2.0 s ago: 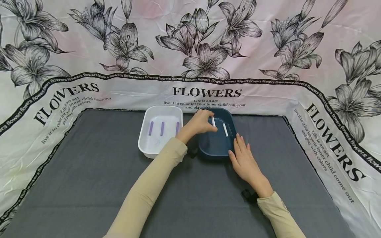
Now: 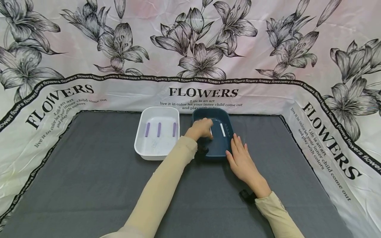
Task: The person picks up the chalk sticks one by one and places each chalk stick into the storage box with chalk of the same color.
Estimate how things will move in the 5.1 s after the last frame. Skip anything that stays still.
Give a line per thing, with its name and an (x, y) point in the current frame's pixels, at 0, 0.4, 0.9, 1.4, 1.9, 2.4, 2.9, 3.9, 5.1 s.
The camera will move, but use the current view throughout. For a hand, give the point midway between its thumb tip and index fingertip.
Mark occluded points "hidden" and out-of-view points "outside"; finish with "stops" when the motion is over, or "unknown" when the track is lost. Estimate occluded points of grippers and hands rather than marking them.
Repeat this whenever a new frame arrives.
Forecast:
left hand: (215, 133) (215, 134) (216, 131) (223, 122) (225, 122) (213, 131) (189, 151) (158, 186) (157, 183)

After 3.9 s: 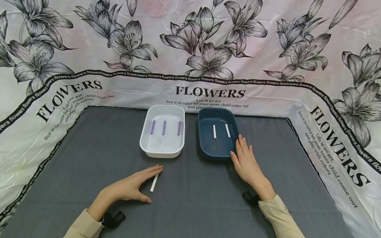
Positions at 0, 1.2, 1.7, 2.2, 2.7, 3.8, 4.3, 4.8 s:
white chalk stick: (154, 182) (155, 182) (157, 178) (163, 170) (173, 167) (195, 141) (203, 127) (205, 125)
left hand: (162, 184) (161, 180) (163, 176) (168, 170) (178, 167) (200, 140) (209, 127) (210, 126)

